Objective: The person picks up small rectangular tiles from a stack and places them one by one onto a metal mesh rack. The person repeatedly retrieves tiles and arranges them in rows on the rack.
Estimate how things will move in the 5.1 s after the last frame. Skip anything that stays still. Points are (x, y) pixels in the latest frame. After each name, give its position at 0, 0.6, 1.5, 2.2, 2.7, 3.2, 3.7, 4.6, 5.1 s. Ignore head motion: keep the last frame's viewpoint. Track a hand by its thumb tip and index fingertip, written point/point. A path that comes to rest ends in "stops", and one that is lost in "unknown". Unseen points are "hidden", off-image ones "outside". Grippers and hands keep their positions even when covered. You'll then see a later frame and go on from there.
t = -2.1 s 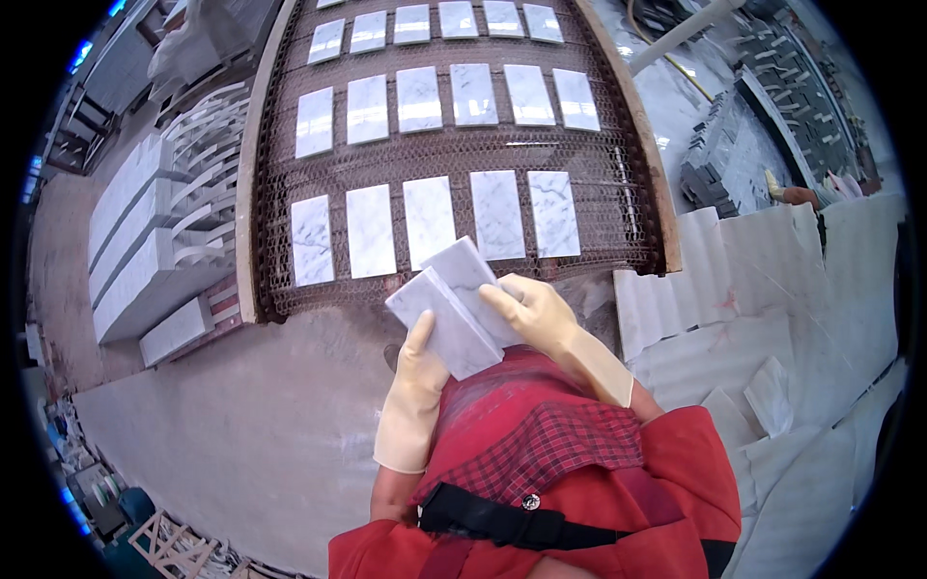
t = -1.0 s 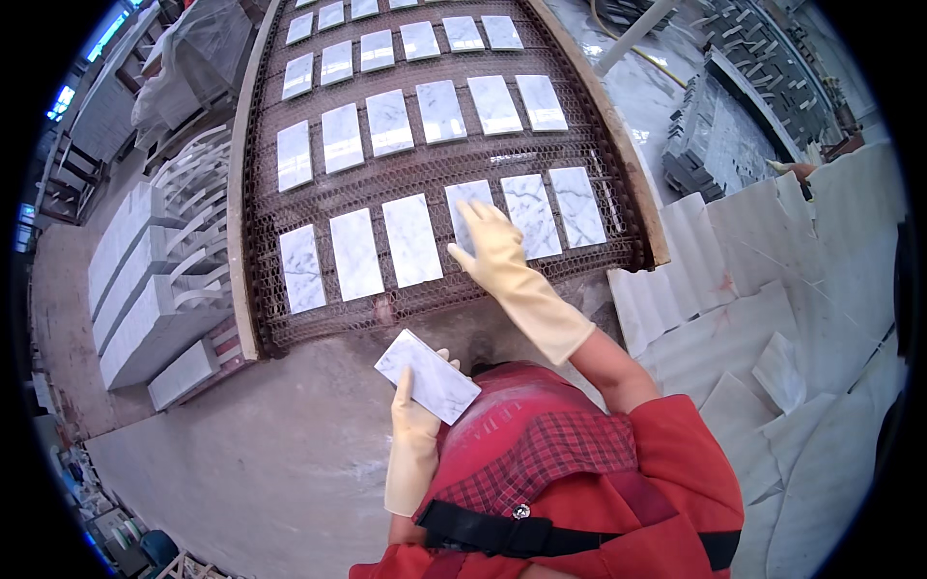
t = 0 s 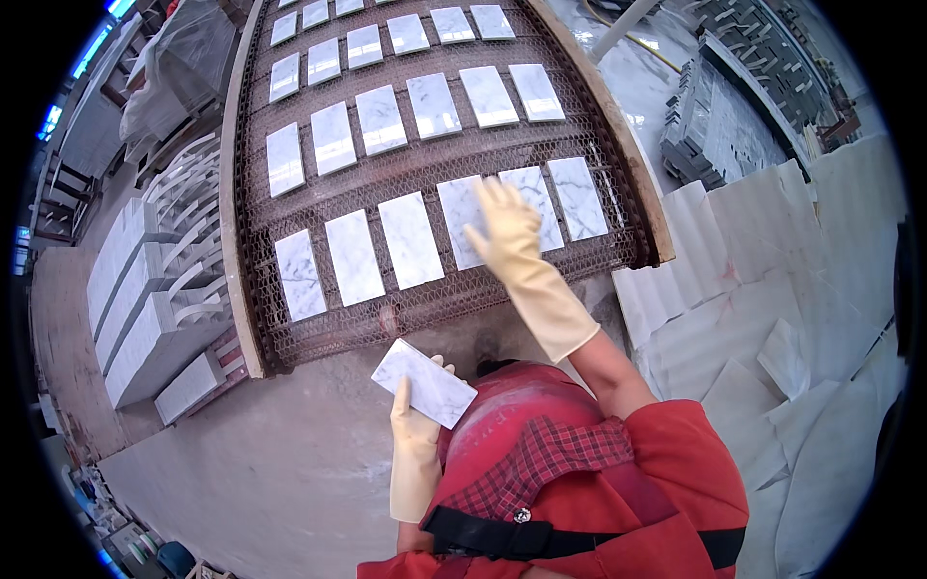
white marble tile: (578, 198) (578, 198) (576, 201) (571, 205) (567, 209) (567, 209) (569, 210) (572, 203) (555, 213)
white marble tile: (424, 384) (426, 387) (431, 391) (445, 386) (442, 366) (431, 364) (427, 360) (423, 357) (431, 355)
left hand: (400, 379)/(422, 357) (403, 382)/(425, 363) (411, 389)/(427, 367) (433, 393)/(445, 361) (421, 370)/(436, 356) (416, 389)/(433, 368) (411, 393)/(425, 373) (407, 398)/(417, 376) (424, 391)/(426, 374)
right hand: (470, 226)/(483, 182) (504, 216)/(516, 181) (557, 209)/(579, 183) (553, 218)/(568, 188) (456, 368)/(459, 370) (441, 368)/(444, 377) (548, 234)/(566, 208) (559, 221)/(577, 196) (454, 362)/(455, 363)

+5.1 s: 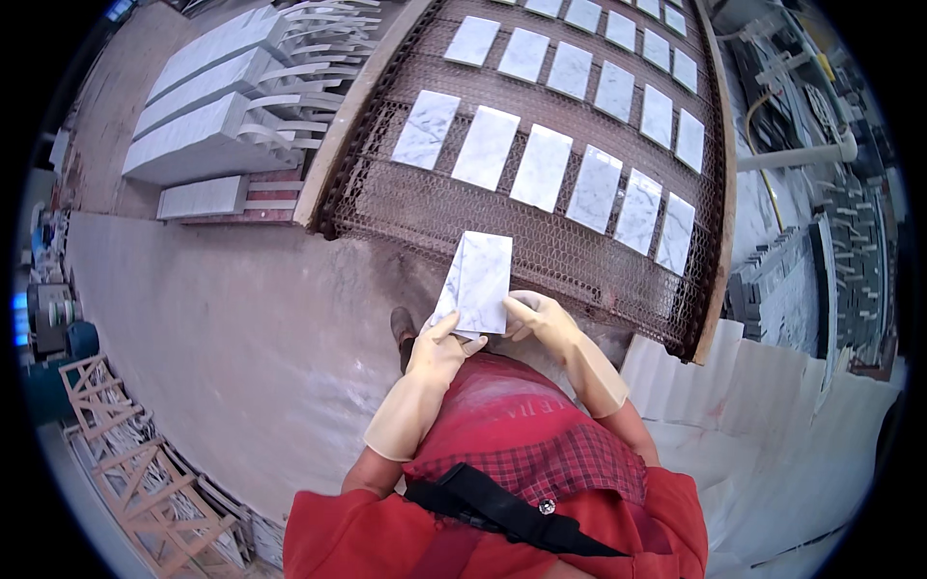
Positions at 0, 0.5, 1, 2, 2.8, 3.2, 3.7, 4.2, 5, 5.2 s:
white marble tile: (484, 282) (483, 283) (485, 282) (443, 265) (436, 262) (430, 261) (436, 258) (441, 256) stops
dark-veined white marble tile: (452, 287) (409, 278) (381, 253) (383, 249) (384, 247) stops
left hand: (452, 313)/(461, 301) (404, 307)/(407, 291) (373, 276)/(383, 265) (372, 274)/(386, 265) (364, 274)/(386, 256) (363, 274)/(386, 259) (369, 275)/(393, 263) (370, 270)/(385, 256) stops
right hand: (507, 298)/(501, 304) (496, 292)/(495, 300) (492, 288)/(488, 294) (448, 273)/(445, 274) (458, 283)/(458, 274) (428, 275)/(430, 231) (424, 272)/(421, 229) (428, 269)/(422, 228) (433, 264)/(430, 224) (434, 264)/(429, 224)

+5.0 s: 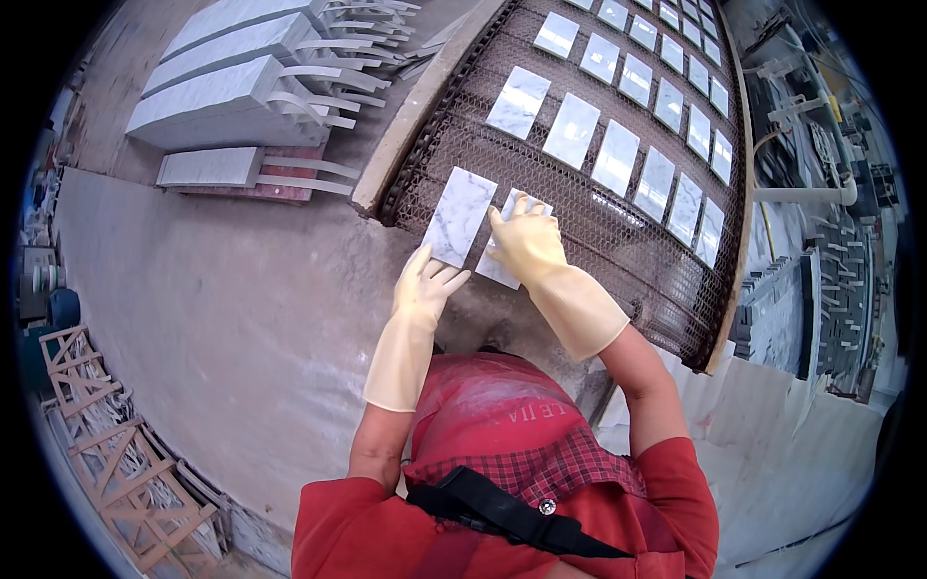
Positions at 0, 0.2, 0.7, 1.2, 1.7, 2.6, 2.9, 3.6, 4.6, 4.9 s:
thick stack of marble tiles: hidden hidden hidden hidden hidden hidden hidden (262, 176) (261, 196) (271, 205)
left hand: (424, 245)/(439, 239) (422, 246)/(438, 239) (406, 272)/(419, 262) (379, 312)/(397, 332) (293, 339)/(314, 339) (255, 209)/(261, 212) (256, 188)/(250, 183) (272, 170)/(276, 164) (256, 192)/(261, 194) (249, 183)/(257, 191)
right hand: (497, 248)/(498, 207) (498, 248)/(497, 208) (522, 250)/(522, 217) (432, 301)/(414, 275) (282, 325)/(263, 310) (265, 176)/(267, 167) (267, 187)/(272, 182) (263, 216)/(270, 216) (260, 184)/(279, 190) (275, 186)/(285, 201)

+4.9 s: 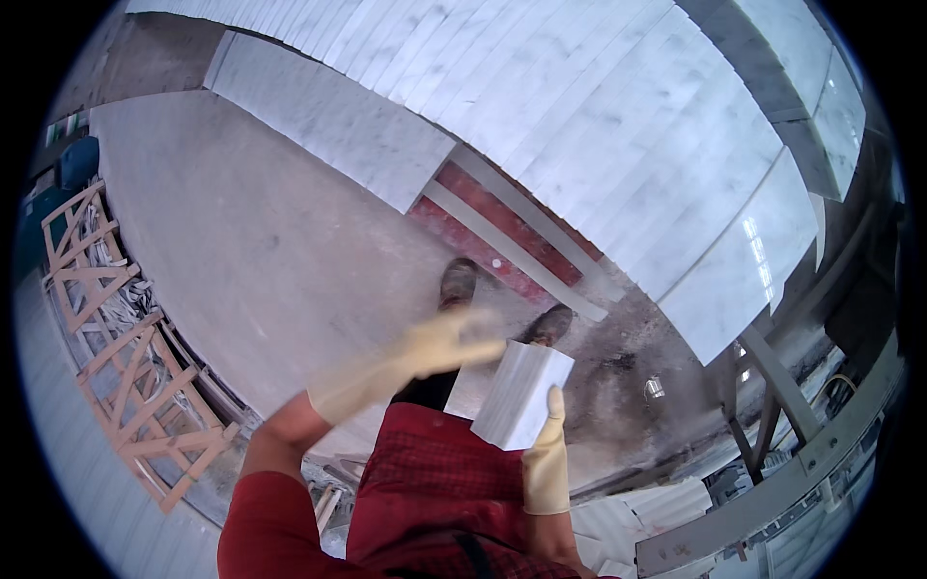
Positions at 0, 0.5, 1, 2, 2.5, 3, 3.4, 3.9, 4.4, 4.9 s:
thick stack of marble tiles: (521, 395) (530, 418) (522, 422) (598, 528) outside outside outside outside outside outside
stack of marble tiles: hidden (407, 175) (434, 177) (492, 449) (494, 567) outside outside outside (694, 557) (693, 551)
left hand: (494, 351)/(479, 302) (445, 150)/(444, 126) (448, 203)/(435, 147) (495, 476)/(480, 429) outside/(505, 553) outside outside outside/(662, 577) (690, 574)/(705, 550) (690, 567)/(706, 542)
right hand: (551, 391)/(532, 357) (554, 416)/(538, 369) (543, 424)/(532, 367) (634, 540)/(609, 465) outside/(632, 578) outside outside outside outside outside/(712, 575)

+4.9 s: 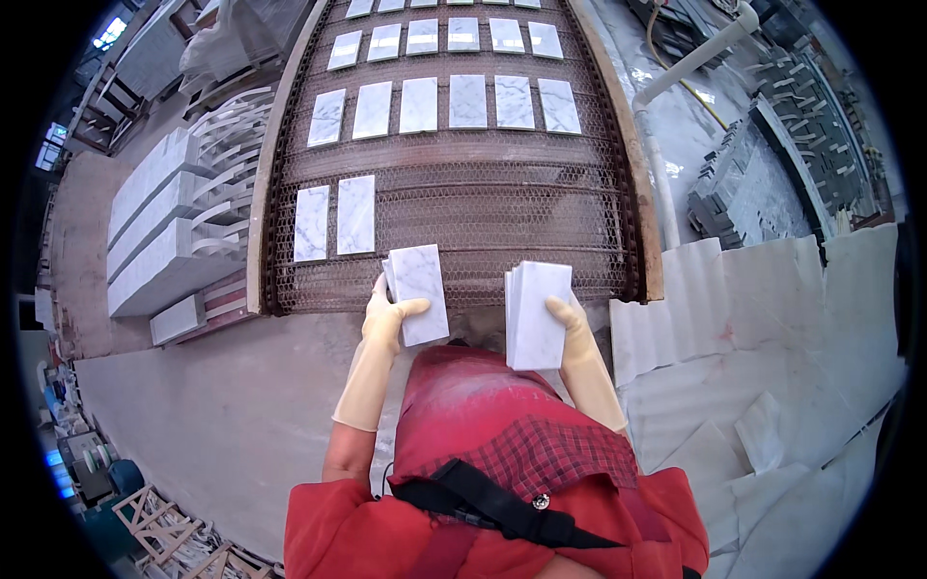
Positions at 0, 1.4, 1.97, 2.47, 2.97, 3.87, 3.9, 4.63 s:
thick stack of marble tiles: (537, 316) (523, 267) (522, 269) (518, 265) (519, 262) (518, 255) (518, 255) (532, 254)
stack of marble tiles: (417, 294) (372, 299) (367, 295) (364, 292) (358, 292) (359, 276) stops
left hand: (425, 306)/(396, 269) (381, 312)/(359, 279) (362, 299)/(347, 277) (350, 293)/(331, 273) (360, 296)/(326, 283) (503, 277)/(498, 257) (502, 276)/(498, 257) (505, 268)/(512, 273)
right hand: (553, 298)/(533, 275) (509, 275)/(545, 217) (508, 273)/(545, 216) (504, 270)/(542, 214) (507, 270)/(542, 210) (516, 288)/(545, 219) (517, 288)/(545, 220) (536, 273)/(560, 207)

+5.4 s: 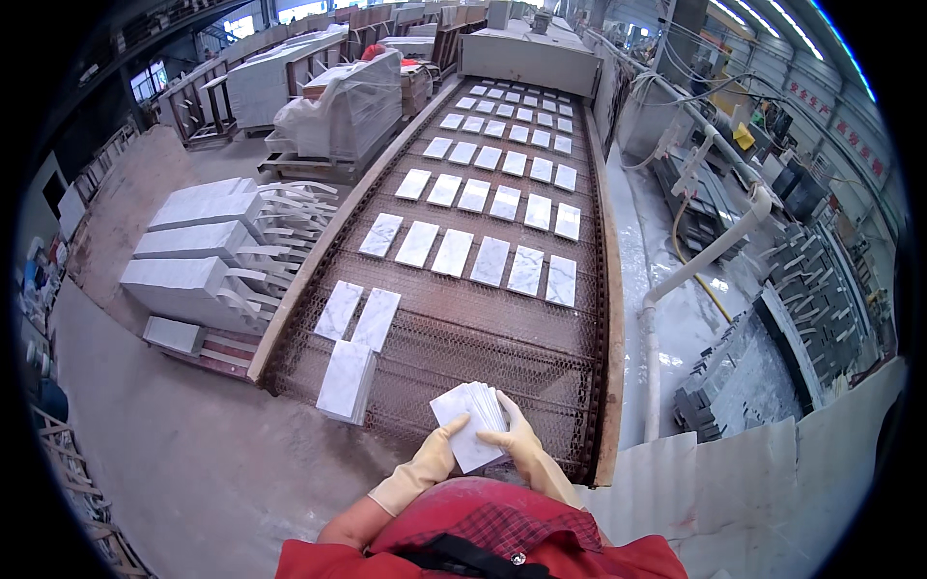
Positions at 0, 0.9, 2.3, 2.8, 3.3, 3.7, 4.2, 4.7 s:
thick stack of marble tiles: (471, 424) (390, 446) (339, 499) (340, 495) (346, 490) (348, 475) (378, 444) (385, 450)
white marble tile: hidden hidden (456, 330) (470, 333) (504, 339) stops
white marble tile: hidden hidden hidden hidden hidden hidden (397, 426) (470, 400)
left hand: (462, 416)/(480, 413) (359, 446)/(390, 436) (309, 506)/(335, 474) (310, 495)/(333, 466) (315, 492)/(341, 461) (312, 477)/(342, 449) (350, 443)/(383, 426) (360, 446)/(381, 434)
right hand: (477, 435)/(500, 393) (403, 429)/(409, 429) (454, 315)/(460, 324) (478, 316)/(479, 328) (514, 320)/(513, 334) (499, 345)/(497, 350) (398, 428)/(400, 435) (485, 388)/(480, 399)

